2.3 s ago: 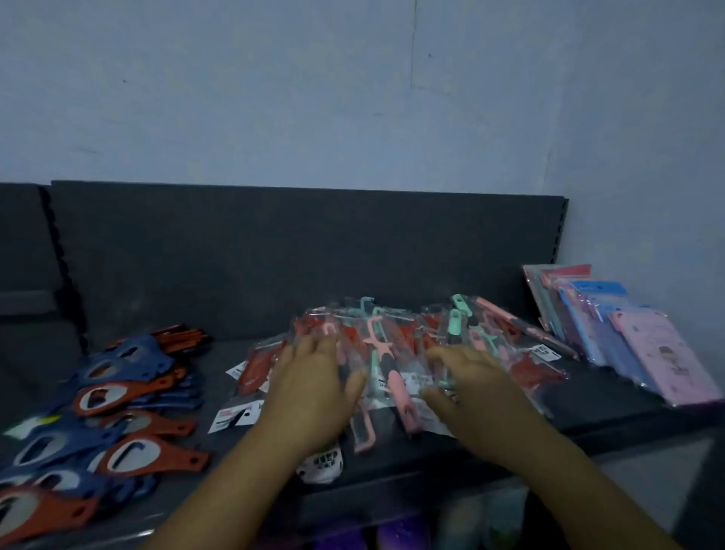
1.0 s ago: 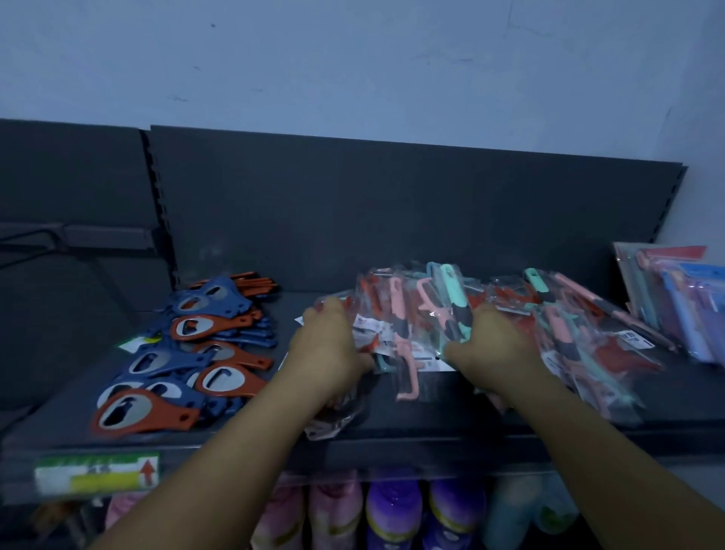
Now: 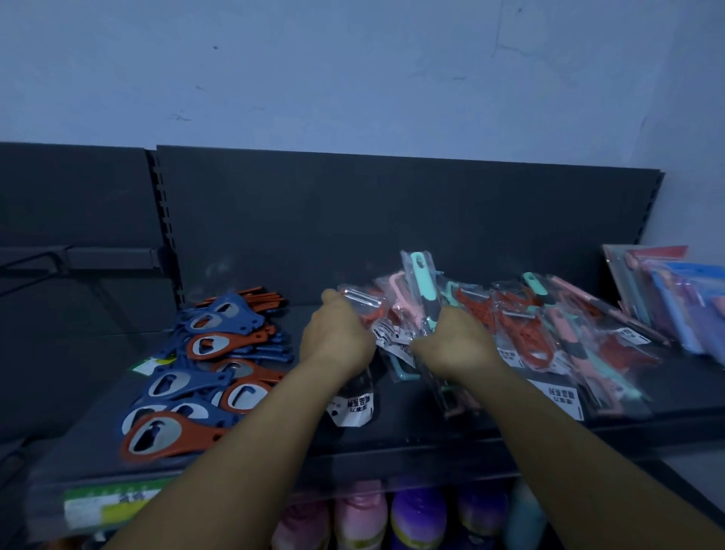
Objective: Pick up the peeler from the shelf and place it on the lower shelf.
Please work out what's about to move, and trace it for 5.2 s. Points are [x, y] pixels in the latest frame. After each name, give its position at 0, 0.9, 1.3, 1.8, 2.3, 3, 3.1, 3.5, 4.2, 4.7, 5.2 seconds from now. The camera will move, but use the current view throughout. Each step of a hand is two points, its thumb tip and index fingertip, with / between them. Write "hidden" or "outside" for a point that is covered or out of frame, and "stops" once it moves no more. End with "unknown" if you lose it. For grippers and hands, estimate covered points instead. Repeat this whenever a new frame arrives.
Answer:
bagged orange peelers bunch: [360, 323] [360, 326] [377, 292] [715, 420] hidden outside outside outside outside outside outside
bagged mint green peeler: [428, 301] [414, 305] [438, 280] outside hidden hidden hidden hidden hidden hidden hidden
bagged pink peeler: [410, 312] [401, 316] [419, 291] hidden hidden hidden hidden hidden hidden hidden hidden
left hand: [358, 329]/[338, 306] [367, 351]/[332, 323] [393, 307]/[354, 280] outside/[687, 394] unknown
right hand: [420, 343]/[424, 341] [403, 338]/[423, 322] [415, 312]/[435, 294] outside unknown

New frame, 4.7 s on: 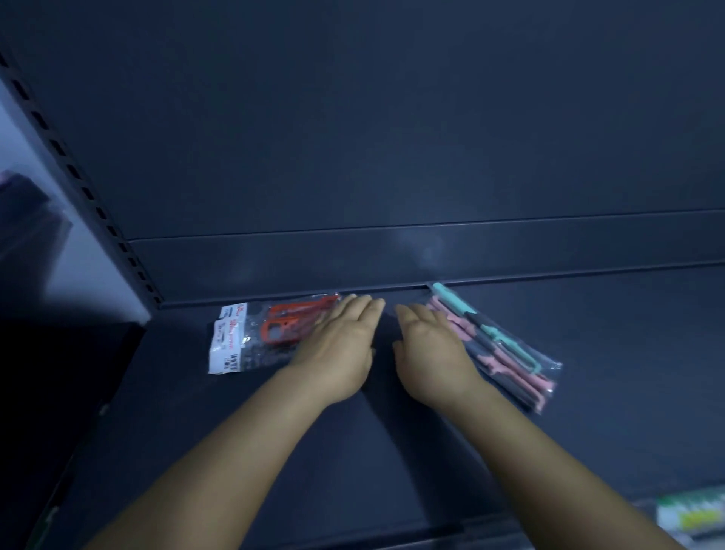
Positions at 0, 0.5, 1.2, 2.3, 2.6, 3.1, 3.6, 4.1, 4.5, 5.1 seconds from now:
bagged mint green peeler: [489, 331] [496, 329] [518, 334] [528, 322] [537, 330] [557, 334] [576, 345] [534, 324] [500, 308] [500, 308]
bagged pink peeler: [493, 349] [490, 345] [508, 352] [538, 344] [542, 348] [578, 354] [606, 368] [592, 329] [631, 307] [617, 315]
bagged pink peeler: [493, 365] [483, 364] [486, 366] [486, 377] [492, 379] [535, 391] stops
left hand: [371, 335]/[381, 283] [492, 353]/[478, 337] [501, 357]/[482, 320] [477, 367]/[489, 347] [490, 365]/[491, 350] [539, 383]/[528, 365] [556, 352]/[566, 333] [524, 324]/[527, 314] [573, 309]/[558, 304] [527, 318]/[549, 306]
right hand: [400, 337]/[394, 298] [508, 367]/[497, 340] [526, 362]/[514, 332] [564, 352]/[552, 335] [558, 354]/[560, 358] [589, 360]/[601, 344] [618, 367]/[611, 367] [557, 310]/[549, 314] [574, 308]/[576, 315] [615, 321]/[599, 302]

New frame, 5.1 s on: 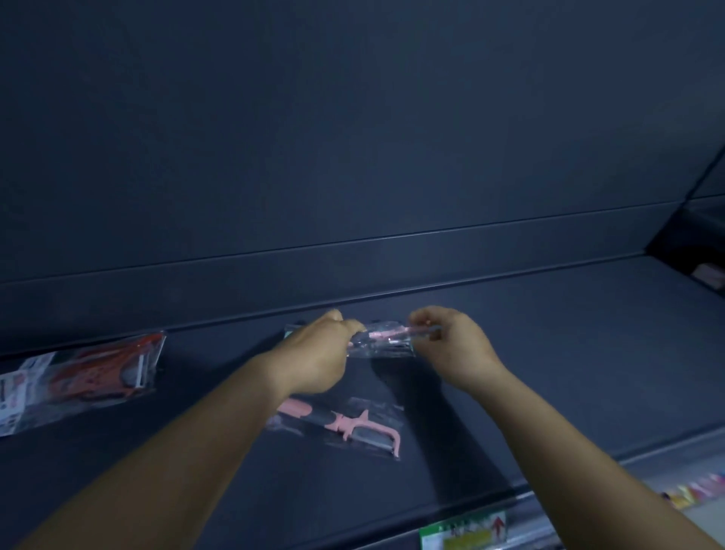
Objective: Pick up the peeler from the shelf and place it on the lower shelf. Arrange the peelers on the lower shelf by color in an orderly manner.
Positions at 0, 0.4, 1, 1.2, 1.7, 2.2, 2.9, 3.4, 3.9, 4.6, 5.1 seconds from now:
bagged mint green peeler: [297, 335] [314, 322] [336, 307] [334, 304] stops
bagged pink peeler: [374, 338] [362, 339] [337, 319] stops
bagged pink peeler: [334, 422] [334, 422] [334, 422] [334, 422] [335, 409] [337, 335] [354, 329] stops
left hand: [333, 343]/[364, 327] [342, 339]/[357, 307] [298, 327]/[321, 294] [317, 328]/[328, 291] [320, 404]/[325, 395] [328, 332]/[322, 321] [202, 347]/[178, 303] unknown
right hand: [418, 338]/[408, 320] [403, 331]/[399, 338] [385, 321]/[380, 307] [355, 346]/[355, 328] [349, 391]/[347, 384] [381, 334]/[364, 309] [222, 346]/[216, 302] outside unknown

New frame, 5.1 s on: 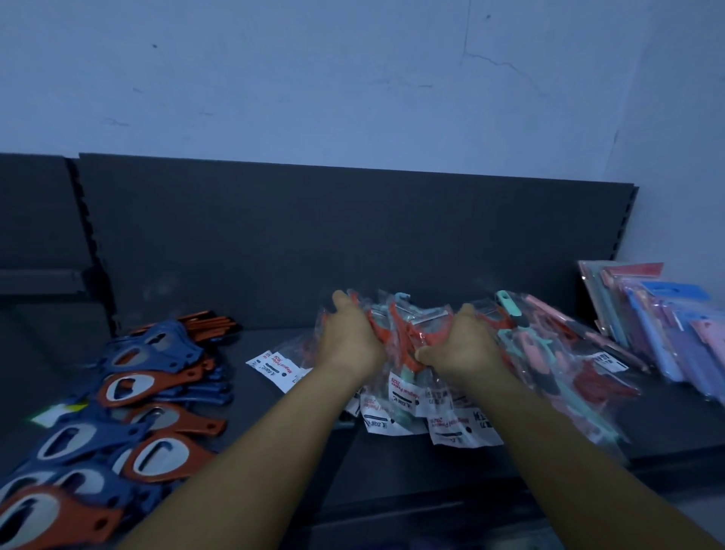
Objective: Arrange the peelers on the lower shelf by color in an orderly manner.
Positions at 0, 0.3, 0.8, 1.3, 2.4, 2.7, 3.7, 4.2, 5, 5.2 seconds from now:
bagged orange Y-peeler: [357, 312] [359, 305] [368, 306] [378, 286] hidden hidden outside outside outside outside
bagged orange Y-peeler: [439, 346] [448, 353] [444, 357] [477, 344] hidden hidden hidden hidden outside hidden
bagged orange Y-peeler: [401, 340] [413, 341] [399, 329] [424, 303] hidden hidden hidden hidden hidden hidden
left hand: [370, 351]/[339, 288] [366, 348]/[348, 314] [422, 346]/[377, 315] [423, 323]/[399, 288] unknown
right hand: [418, 352]/[456, 317] [431, 358]/[460, 329] [415, 347]/[454, 315] [449, 332]/[489, 293] unknown

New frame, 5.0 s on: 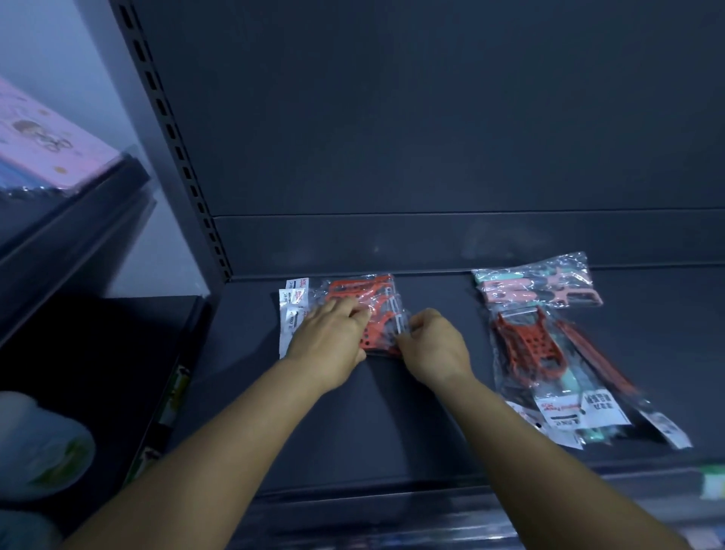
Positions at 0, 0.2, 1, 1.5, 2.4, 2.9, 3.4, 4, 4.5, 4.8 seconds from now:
bagged orange Y-peeler: [368, 331] [383, 328] [364, 330] stops
bagged orange Y-peeler: [532, 352] [532, 352] [539, 346] [531, 333] [372, 349] hidden hidden [356, 346] stops
bagged orange Y-peeler: [600, 363] [600, 363] [589, 355] [596, 366] [439, 352] [366, 351] [372, 361] [341, 366] stops
bagged orange Y-peeler: hidden hidden hidden hidden [564, 413] [564, 413] [564, 413] [577, 366] [566, 370] [482, 384]
bagged mint green peeler: [575, 386] [575, 386] [575, 386] [575, 386] [575, 386] [575, 386] [575, 386] [569, 338] [586, 326] [590, 372]
left hand: [368, 345]/[372, 298] [389, 340]/[387, 284] [581, 357]/[524, 332] [527, 359]/[508, 336] [337, 357]/[370, 300] [345, 371]/[359, 333] [364, 374]/[372, 314] [545, 369]/[516, 356] [496, 379]/[493, 343] [425, 391]/[441, 342]
right hand: [403, 333]/[410, 330] [412, 331]/[425, 314] [599, 366]/[595, 356] [583, 336]/[590, 347] [454, 318]/[471, 293] [403, 343]/[416, 346] [413, 365]/[425, 359] [570, 386]/[554, 374] [576, 363]/[562, 332] [495, 365]/[484, 338]

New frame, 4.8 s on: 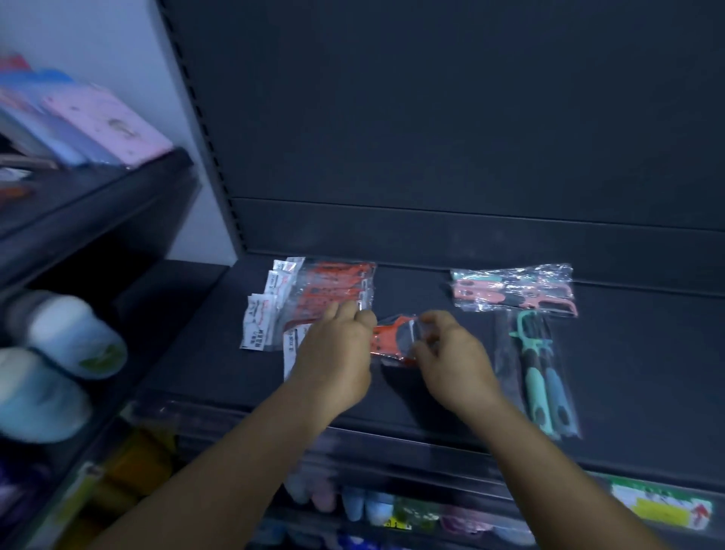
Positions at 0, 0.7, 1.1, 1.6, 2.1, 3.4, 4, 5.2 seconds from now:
bagged mint green peeler: [512, 276] [512, 276] [512, 276] [512, 276] [512, 276] [512, 276] [509, 278] [593, 281]
bagged pink peeler: [513, 289] [513, 289] [513, 289] [513, 289] [513, 289] [513, 289] [511, 289] [595, 291]
bagged pink peeler: [515, 302] [515, 302] [515, 302] [515, 302] [515, 302] [515, 302] [515, 300] [600, 304]
bagged orange Y-peeler: [379, 340] [322, 343] [296, 347] stops
bagged mint green peeler: [532, 372] [532, 372] [519, 327] [521, 379] [503, 350] [522, 313] [524, 312] [613, 316]
bagged blue peeler: [556, 380] [556, 380] [542, 384] [524, 389] [501, 383] [517, 362] [504, 338] [577, 344]
left hand: [345, 345]/[373, 311] [317, 342]/[334, 299] [460, 356]/[478, 315] [541, 369]/[534, 343] [490, 363]/[484, 369] [530, 364]/[526, 347] [519, 323]/[500, 274] [609, 325]/[587, 278]
right hand: [419, 340]/[419, 317] [355, 343]/[360, 323] [495, 350]/[491, 325] [570, 367]/[557, 359] [542, 353]/[535, 330] [560, 358]/[555, 336] [543, 330]/[552, 282] [632, 323]/[631, 286]

